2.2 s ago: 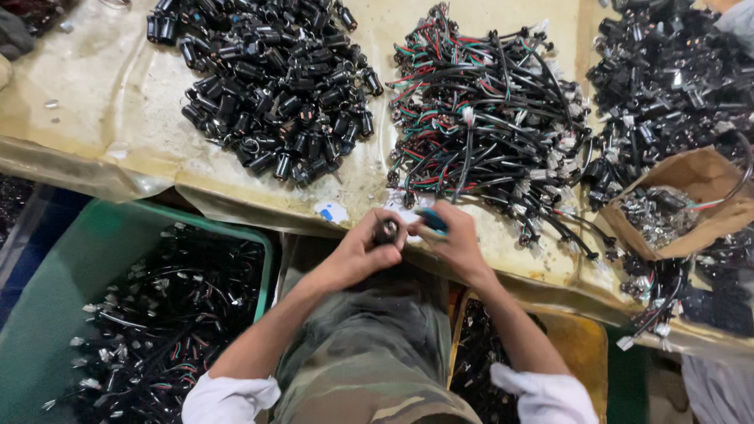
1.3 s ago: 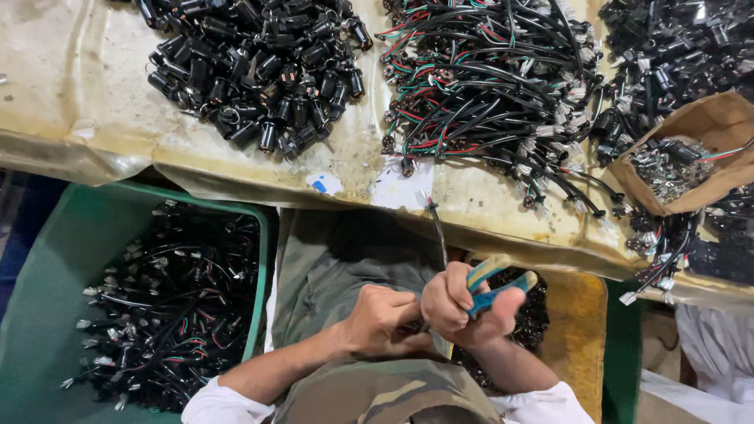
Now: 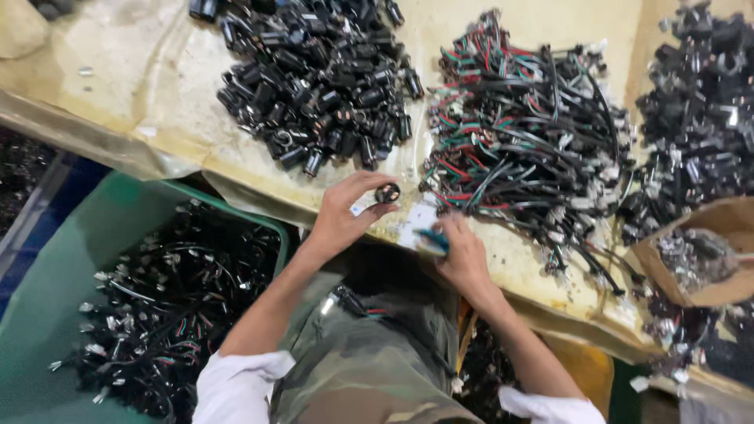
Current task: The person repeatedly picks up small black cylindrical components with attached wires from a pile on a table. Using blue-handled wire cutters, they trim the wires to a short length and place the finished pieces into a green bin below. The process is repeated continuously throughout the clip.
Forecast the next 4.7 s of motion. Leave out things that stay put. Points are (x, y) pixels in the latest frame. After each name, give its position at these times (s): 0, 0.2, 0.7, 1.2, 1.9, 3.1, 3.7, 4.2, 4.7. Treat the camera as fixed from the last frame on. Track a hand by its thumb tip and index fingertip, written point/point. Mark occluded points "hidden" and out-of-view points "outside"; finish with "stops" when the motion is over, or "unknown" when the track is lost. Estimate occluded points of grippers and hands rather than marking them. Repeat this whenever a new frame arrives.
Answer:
blue-handled pliers: (432, 239) (431, 235) (505, 266) (452, 314) (513, 337) (597, 229) (414, 226) (438, 221) (444, 230)
black cylindrical switch body: (386, 193) (402, 233) (395, 260) (411, 310) (421, 343) (358, 298) (358, 298) (358, 298) hidden
black cable with colored wires: (481, 188) (484, 193) (505, 209) (455, 246) (441, 263) (432, 324) stops
black cylindrical switch body: hidden hidden hidden hidden hidden hidden (392, 164) (371, 243) (414, 284)
black cable with colored wires: hidden hidden hidden hidden hidden (564, 205) (483, 215) (481, 211) (473, 220)
left hand: (390, 202)/(387, 179) (411, 240)/(407, 218) (398, 252)/(403, 262) (424, 335)/(426, 319) (434, 362)/(422, 343) (395, 190)/(387, 174) (399, 176)/(402, 157) (378, 241)/(382, 249) (428, 306)/(432, 295)
right hand: (430, 248)/(434, 227) (438, 248)/(436, 223) (467, 250)/(476, 247) (437, 323)/(444, 304) (517, 352)/(480, 345) (548, 211)/(547, 200) (420, 238)/(420, 211) (446, 241)/(438, 213) (432, 237)/(442, 227)

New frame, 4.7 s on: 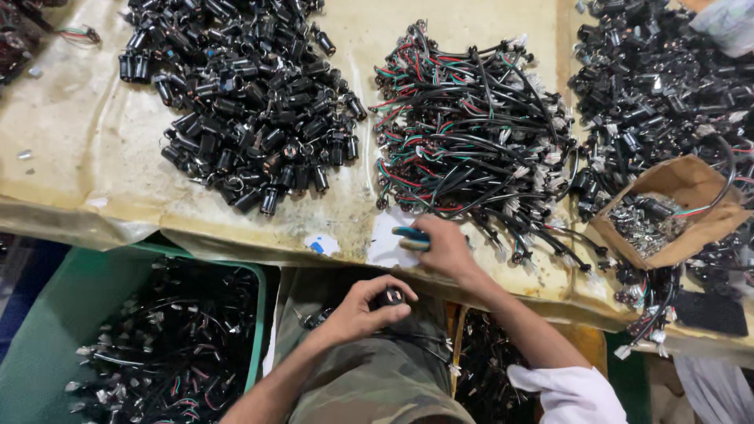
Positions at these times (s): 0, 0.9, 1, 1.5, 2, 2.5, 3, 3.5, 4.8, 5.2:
blue-handled pliers: (412, 238) (415, 300) (419, 317) (418, 304) (461, 328) (368, 158) (412, 158) (403, 247) (444, 313) (443, 309)
black cylindrical switch body: (390, 297) (379, 313) (379, 330) (380, 319) (398, 354) (336, 325) hidden hidden hidden hidden
black cable with colored wires: (435, 224) (417, 246) (417, 251) (407, 247) (410, 270) (397, 337) (402, 335) hidden hidden hidden
black cylindrical switch body: hidden hidden hidden hidden hidden hidden hidden hidden (384, 215) (396, 241)
black cable with colored wires: hidden hidden hidden hidden hidden hidden (410, 183) (456, 212) stops
small black round insert: hidden hidden hidden hidden hidden hidden hidden hidden (420, 301) (436, 306)
left hand: (406, 317)/(409, 304) (392, 327)/(388, 310) (397, 348)/(394, 329) (394, 330)/(380, 316) (419, 368)/(415, 352) (343, 347)/(352, 314) (340, 160)/(333, 142) (342, 173)/(333, 166) (398, 233)/(391, 206) (404, 255)/(405, 225)
right hand: (403, 247)/(410, 235) (388, 310)/(404, 304) (390, 327)/(405, 315) (387, 311)/(406, 303) (449, 339)/(429, 336) (377, 162)/(386, 153) (389, 160)/(398, 147) (410, 253)/(408, 234) (427, 314)/(428, 295) (445, 320)/(436, 297)

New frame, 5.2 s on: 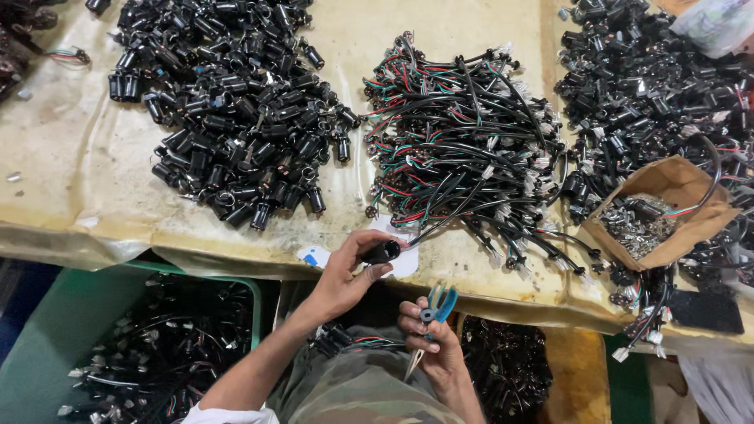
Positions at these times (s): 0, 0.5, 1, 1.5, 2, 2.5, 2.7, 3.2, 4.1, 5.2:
blue-handled pliers: (432, 318) (433, 285) (429, 287) (408, 304) (401, 311) (402, 240) (381, 248) (384, 264) (427, 333) (466, 110)
black cylindrical switch body: (381, 251) (369, 272) (374, 283) (376, 299) (342, 284) (345, 259) (332, 277) (345, 272) (388, 345) hidden
black cable with colored wires: (445, 221) (445, 221) (445, 221) (445, 221) (445, 221) (445, 221) (442, 220) (446, 223) (403, 261) (407, 350)
small black round insert: (425, 314) (410, 275) (394, 282) hidden hidden hidden hidden hidden hidden hidden
left hand: (389, 265)/(389, 236) (381, 288)/(379, 256) (379, 298)/(387, 268) (375, 309)/(384, 276) (359, 293)/(348, 266) (327, 252)/(358, 256) (335, 270)/(344, 277) (352, 286)/(367, 262) (394, 365)/(395, 345) (350, 349)/(354, 332)
right hand: (434, 328)/(425, 306) (423, 278)/(413, 267) (396, 288)/(400, 280) (398, 299)/(398, 287) (391, 312)/(383, 303) (388, 254)/(401, 241) (380, 257)/(392, 246) (394, 276)/(391, 253) (402, 342)/(404, 326) (470, 124)/(480, 115)

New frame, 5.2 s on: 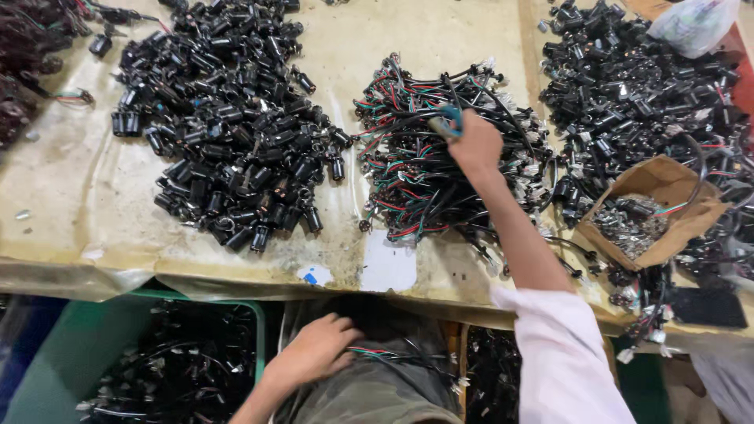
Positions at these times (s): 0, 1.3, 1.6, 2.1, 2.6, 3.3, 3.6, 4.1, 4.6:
blue-handled pliers: (447, 121) (388, 263) (386, 264) (389, 263) (385, 266) (416, 330) (470, 332) (441, 278) (388, 115)
black cylindrical switch body: hidden hidden hidden hidden (344, 163) (388, 352) (377, 338) (377, 357) hidden
black cable with colored wires: hidden (432, 186) (427, 180) (433, 187) (431, 186) (386, 271) (373, 268) (386, 286) (401, 357)
left hand: (348, 360)/(351, 343) (328, 194)/(329, 180) (327, 188)/(321, 174) (424, 130)/(444, 93) (348, 178)/(342, 160) (400, 366)/(396, 349) (397, 346)/(391, 328) (396, 375)/(391, 358) (348, 364)/(360, 336)
right hand: (451, 134)/(460, 125) (384, 264)/(389, 248) (382, 262)/(387, 249) (385, 264)/(391, 250) (389, 276)/(392, 259) (392, 362)/(399, 339) (435, 359)/(430, 336) (439, 275)/(412, 278) (402, 134)/(412, 123)

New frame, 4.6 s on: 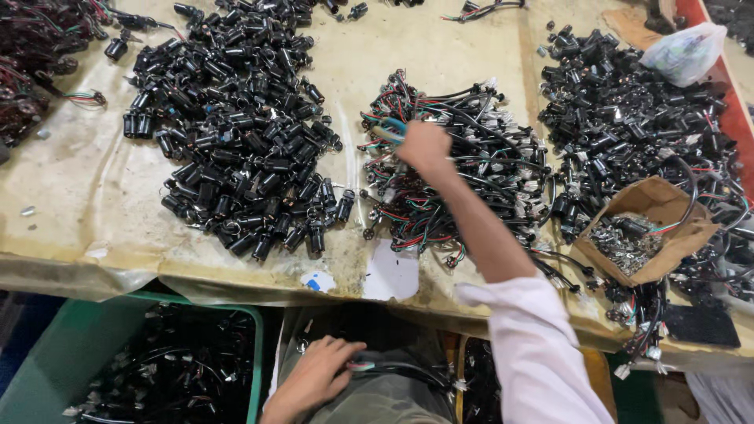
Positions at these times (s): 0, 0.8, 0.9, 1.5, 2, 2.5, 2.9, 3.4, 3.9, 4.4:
blue-handled pliers: (391, 131) (477, 214) (442, 225) (371, 277) (370, 282) (415, 295) (404, 299) (389, 296) (395, 305) (415, 331)
black cylindrical switch body: hidden hidden hidden (356, 241) (363, 246) (346, 276) (354, 275) (350, 283) (356, 280) (375, 327)
black cable with colored wires: hidden (452, 191) (430, 192) (407, 218) (395, 217) (401, 237) (390, 248) (365, 251) (374, 253) (388, 271)
left hand: (349, 376)/(361, 348) (350, 257)/(344, 246) (349, 223)/(330, 214) (367, 256)/(358, 231) (361, 248)/(370, 235) (346, 265)/(354, 279) (351, 264)/(358, 273) (348, 272)/(356, 277) (366, 296)/(361, 271) (394, 353)/(395, 337)
right hand: (404, 148)/(414, 138) (443, 212)/(450, 220) (417, 233)/(425, 236) (377, 292)/(371, 271) (374, 292)/(377, 267) (395, 298)/(400, 293) (381, 303)/(389, 299) (364, 303)/(367, 299) (367, 314)/(375, 311) (410, 337)/(402, 320)

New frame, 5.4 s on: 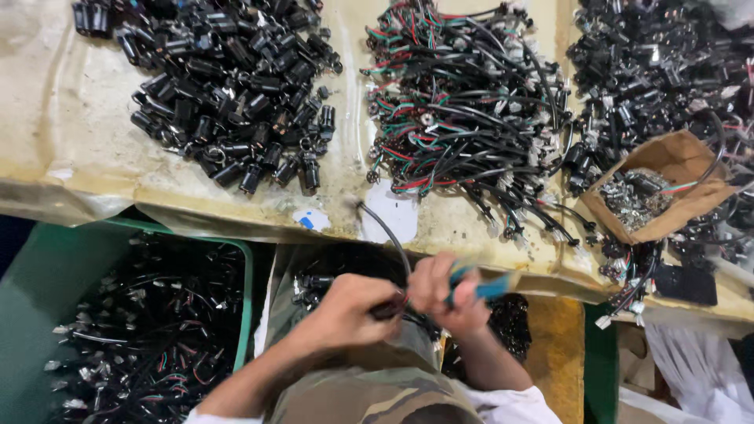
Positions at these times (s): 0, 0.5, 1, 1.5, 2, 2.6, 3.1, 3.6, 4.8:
blue-handled pliers: (477, 286) (456, 164) (373, 225) (377, 220) (387, 227) (422, 266) (479, 317) (398, 200) (466, 181)
black cable with colored wires: (392, 239) (389, 306) hidden hidden hidden hidden hidden hidden hidden
black cylindrical switch body: hidden hidden (306, 164) (333, 205) (361, 247) (370, 278) (397, 307) hidden hidden
black cable with colored wires: hidden hidden (437, 172) (432, 171) (439, 178) (356, 226) (400, 238) (399, 297) hidden
left hand: (396, 320)/(393, 307) (343, 294)/(351, 270) (315, 181)/(302, 160) (349, 235)/(359, 240) (376, 260)/(380, 243) (386, 286)/(384, 269) (415, 326)/(399, 311) (346, 319)/(364, 292) (333, 206)/(345, 223)
right hand: (466, 292)/(445, 295) (430, 175)/(436, 164) (368, 228)/(380, 217) (381, 230)/(383, 211) (386, 238)/(388, 221) (384, 265)/(398, 261) (477, 335)/(449, 323) (409, 210)/(406, 190) (443, 175)/(443, 178)

